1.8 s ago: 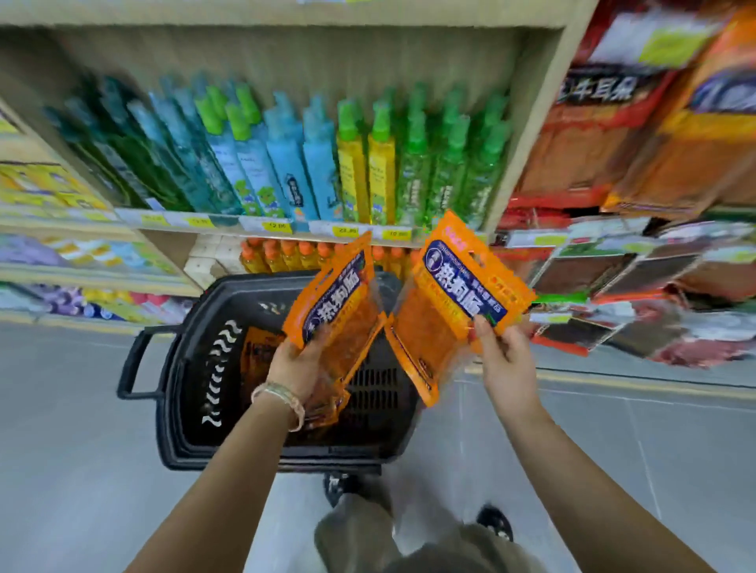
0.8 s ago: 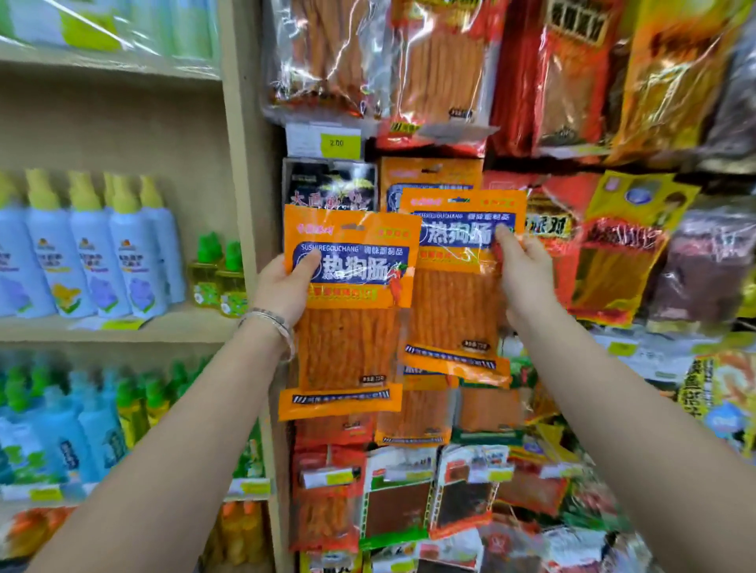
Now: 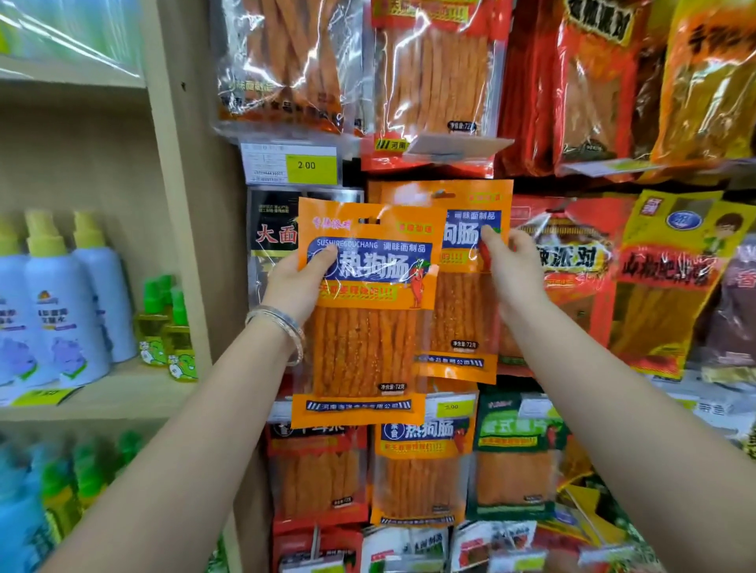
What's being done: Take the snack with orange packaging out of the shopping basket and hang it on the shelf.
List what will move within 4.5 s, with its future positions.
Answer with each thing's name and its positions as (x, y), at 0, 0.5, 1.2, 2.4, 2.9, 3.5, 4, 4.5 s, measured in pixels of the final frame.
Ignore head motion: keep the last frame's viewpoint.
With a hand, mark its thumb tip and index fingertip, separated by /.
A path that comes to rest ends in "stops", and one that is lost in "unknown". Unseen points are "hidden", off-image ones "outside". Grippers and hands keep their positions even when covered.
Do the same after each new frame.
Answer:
orange snack packet: (366, 312) (425, 307) (442, 278) (424, 274) (400, 343) stops
left hand: (333, 243)/(335, 251) (398, 238)/(391, 223) (406, 207)/(401, 144) (415, 338)/(408, 294) outside outside outside outside
right hand: (484, 228)/(485, 235) (462, 227)/(455, 235) (472, 200)/(467, 211) (447, 331)/(460, 290) outside outside outside outside

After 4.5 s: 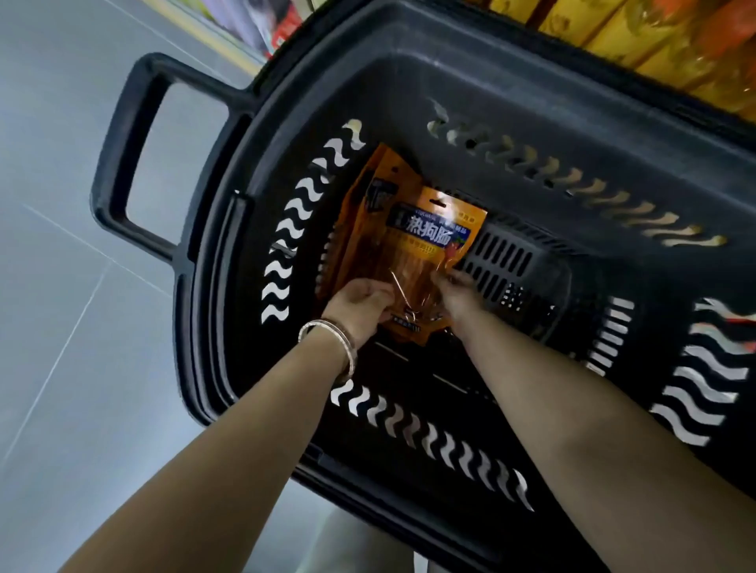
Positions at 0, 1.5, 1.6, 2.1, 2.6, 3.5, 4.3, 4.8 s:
orange snack packet: hidden (425, 274) (427, 277) (556, 317) hidden hidden hidden hidden
orange snack packet: (419, 260) (361, 285) (362, 290) (411, 263) outside hidden hidden hidden
left hand: (386, 292)/(397, 290) (355, 273)/(343, 267) (355, 277)/(343, 270) (411, 282)/(397, 273) unknown
right hand: (430, 271)/(438, 274) (429, 272)/(442, 274) (433, 278)/(442, 285) (590, 324)/(580, 318) unknown

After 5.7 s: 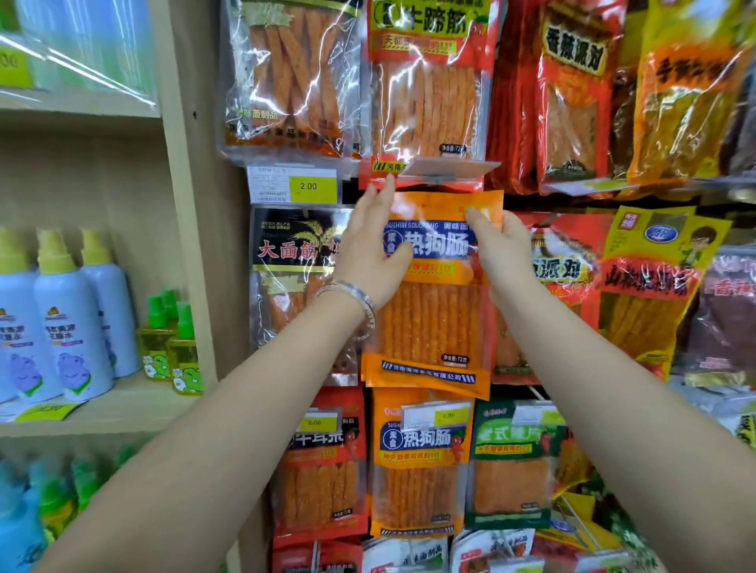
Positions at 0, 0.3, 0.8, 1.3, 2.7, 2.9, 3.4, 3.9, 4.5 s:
left hand: (406, 240)/(385, 172) (418, 238)/(397, 168) (398, 358)/(396, 320) outside outside outside outside outside outside
right hand: (468, 208)/(466, 220) (468, 222)/(472, 237) (452, 325)/(466, 311) outside outside outside outside outside outside

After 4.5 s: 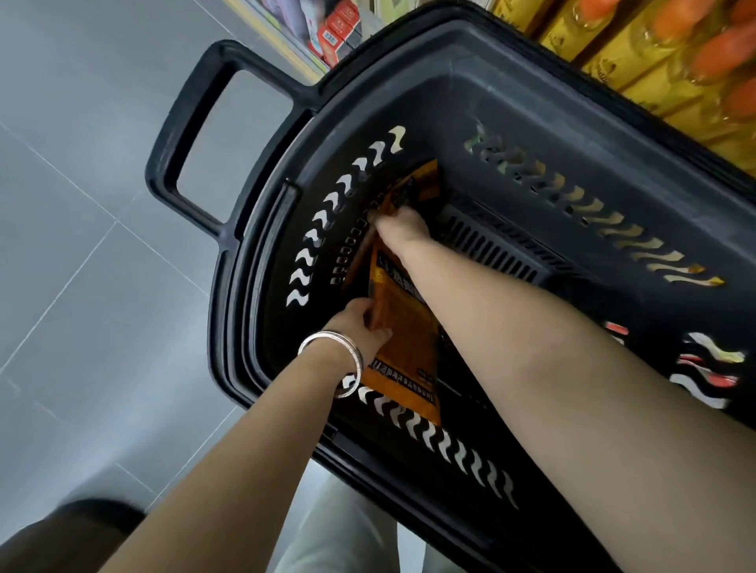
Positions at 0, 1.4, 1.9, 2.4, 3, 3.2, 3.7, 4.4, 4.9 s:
orange snack packet: (404, 331) (689, 519) hidden hidden hidden hidden hidden hidden hidden
left hand: (389, 325)/(371, 294) (624, 567)/(632, 530) unknown
right hand: (368, 212)/(383, 215) outside unknown

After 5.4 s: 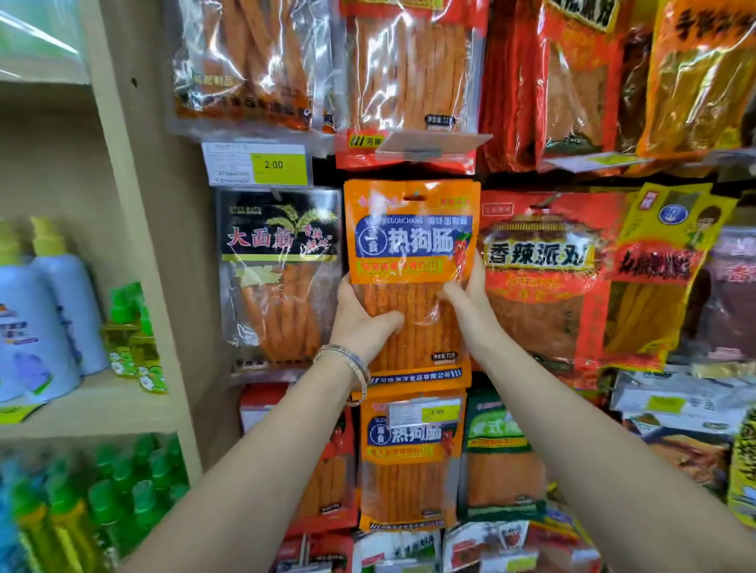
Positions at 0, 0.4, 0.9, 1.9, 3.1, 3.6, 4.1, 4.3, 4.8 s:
red snack packet: (543, 284) (543, 284) (543, 284) (549, 288) (558, 278) stops
left hand: (396, 316)/(361, 270) (397, 330)/(346, 254) (407, 342)/(415, 285) (482, 315)/(478, 263) (457, 326)/(452, 283) (403, 366)/(391, 280) (418, 344)/(401, 266) (431, 361)/(411, 287) (384, 294)/(365, 254)
right hand: (436, 287)/(462, 244) (427, 319)/(485, 267) (457, 324)/(494, 280) (565, 265)/(556, 255) (575, 303)/(598, 278) (434, 352)/(442, 270) (435, 326)/(438, 254) (440, 324)/(455, 258) (447, 270)/(462, 236)

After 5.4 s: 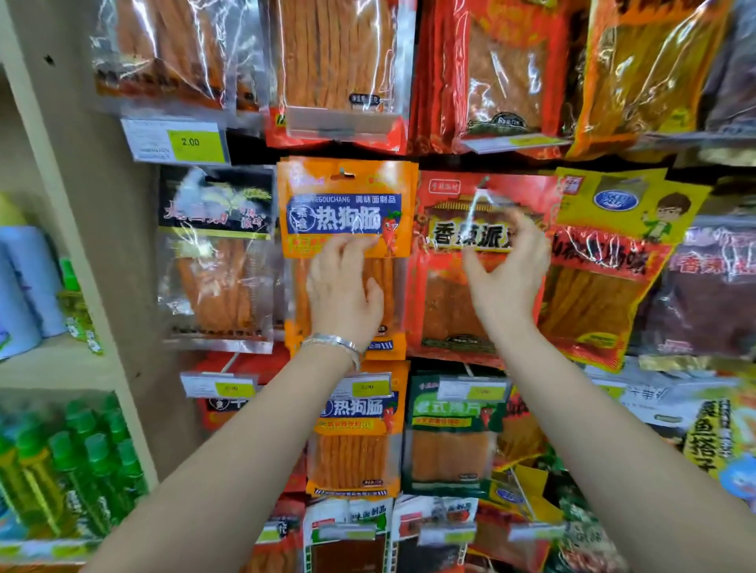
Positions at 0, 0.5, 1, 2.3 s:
left hand: (365, 282)/(371, 241) (422, 254)/(415, 214) (425, 234)/(398, 205) (536, 287)/(540, 261)
right hand: (468, 246)/(509, 216) (524, 210)/(520, 207) (528, 209)/(519, 206) (622, 260)/(683, 251)

